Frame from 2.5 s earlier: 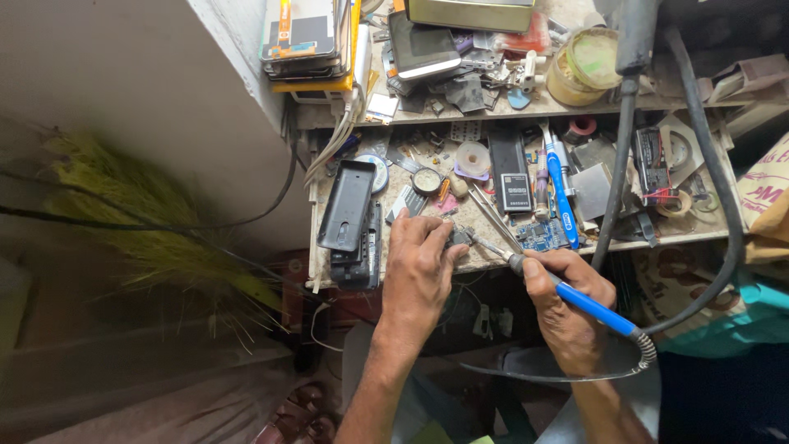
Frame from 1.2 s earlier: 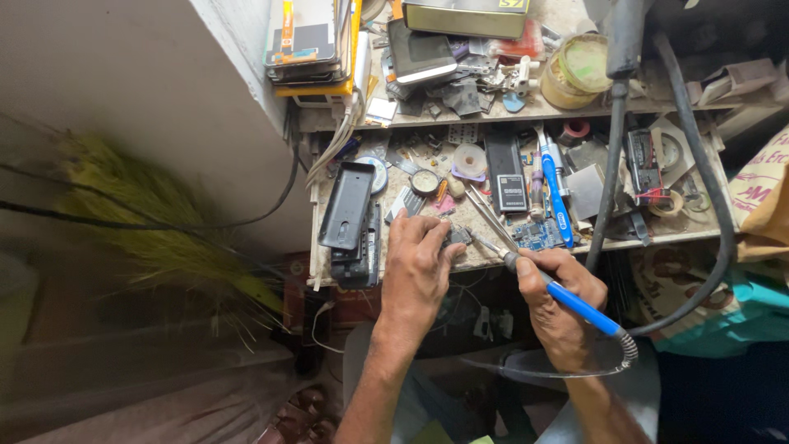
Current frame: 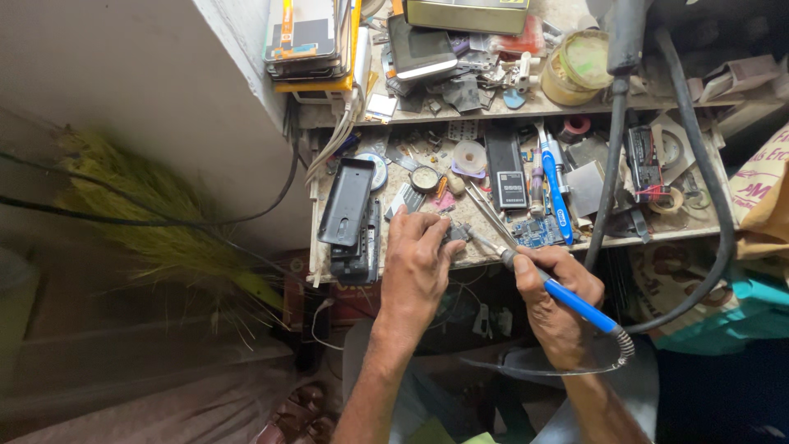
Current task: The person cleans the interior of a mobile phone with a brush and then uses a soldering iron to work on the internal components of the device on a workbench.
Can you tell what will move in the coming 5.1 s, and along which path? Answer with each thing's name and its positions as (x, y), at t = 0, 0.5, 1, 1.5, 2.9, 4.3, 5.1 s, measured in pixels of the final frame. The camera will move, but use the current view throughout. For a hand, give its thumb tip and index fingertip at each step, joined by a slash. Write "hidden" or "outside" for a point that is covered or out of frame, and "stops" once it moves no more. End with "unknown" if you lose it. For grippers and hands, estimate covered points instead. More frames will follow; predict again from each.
blue soldering iron: (554, 289) (554, 290) (560, 288) (555, 290) (553, 290) (745, 383) (704, 286)
metal tweezers: (491, 215) (491, 215) (491, 215) (491, 215) hidden hidden (604, 224)
left hand: (460, 245)/(449, 220) (459, 245)/(448, 219) (459, 246)/(448, 220) (459, 247)/(448, 220) (460, 247)/(448, 220) (520, 224)/(533, 208) (614, 222)/(619, 217)
right hand: (520, 260)/(522, 252) (518, 263)/(520, 253) (523, 260)/(523, 251) (520, 262)/(524, 251) (518, 265)/(520, 255) (702, 345)/(732, 326) (644, 272)/(683, 251)

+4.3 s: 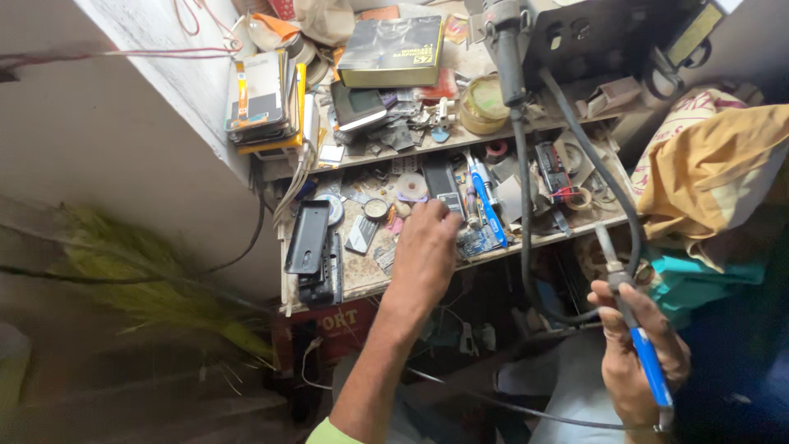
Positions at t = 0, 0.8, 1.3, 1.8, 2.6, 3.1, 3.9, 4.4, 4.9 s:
blue soldering iron: (639, 335) (583, 260) (638, 258) (613, 187) (502, 131) (504, 120) (550, 91) (545, 101) (482, 286)
metal tweezers: hidden (509, 224) (582, 203) (551, 144) hidden hidden (504, 90) (498, 102) (440, 257)
round yellowish jar lid: (491, 96) (491, 96) (489, 97) (445, 109) (460, 185) hidden hidden (441, 203) (377, 226)
left hand: (450, 238)/(458, 222) (503, 220)/(508, 216) (481, 111)/(488, 102) (441, 134)/(443, 126) (441, 208)/(447, 193) (475, 160)/(484, 145) (472, 170)/(477, 155) (411, 223)/(422, 209) (372, 261)/(371, 251)
right hand: (603, 312)/(619, 291) (541, 257)/(561, 235) (603, 242)/(627, 234) (584, 174)/(602, 162) (495, 100)/(483, 93) (496, 94)/(482, 85) (525, 81)/(533, 68) (530, 91)/(535, 88) (470, 271)/(467, 264)

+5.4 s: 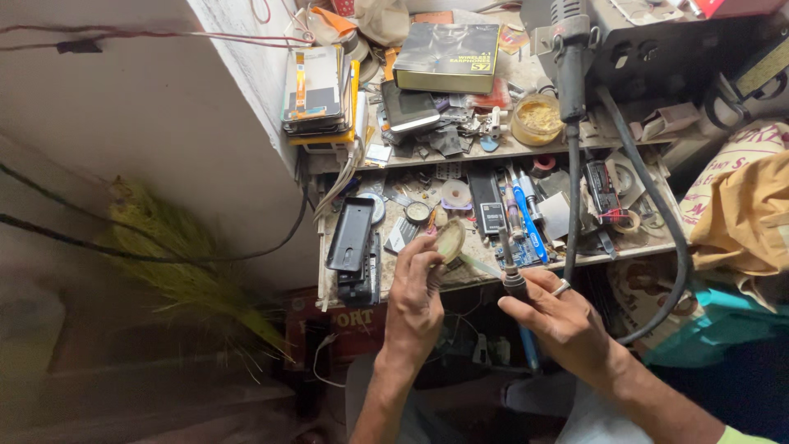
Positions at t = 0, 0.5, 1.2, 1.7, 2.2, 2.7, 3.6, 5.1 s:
blue soldering iron: (519, 302) (552, 267) (619, 207) (573, 137) (564, 144) (690, 128) (536, 311) (521, 324)
metal tweezers: (486, 269) (493, 253) (563, 169) (577, 151) (593, 133) (609, 113) (482, 268) (485, 273)
round yellowish jar lid: (449, 242) (445, 240) (451, 232) (532, 177) (538, 175) (517, 197) (445, 314) (444, 315)
left hand: (437, 267)/(441, 259) (436, 266)/(437, 257) (449, 256)/(447, 248) (526, 168)/(535, 140) (531, 154)/(536, 121) (512, 190)/(512, 148) (440, 275)/(437, 263) (440, 277)/(437, 264)
right hand: (520, 306)/(506, 297) (527, 263)/(533, 247) (592, 196)/(614, 184) (573, 108)/(560, 96) (563, 109)/(549, 100) (653, 119)/(674, 106) (516, 293)/(527, 283) (523, 311)/(514, 302)

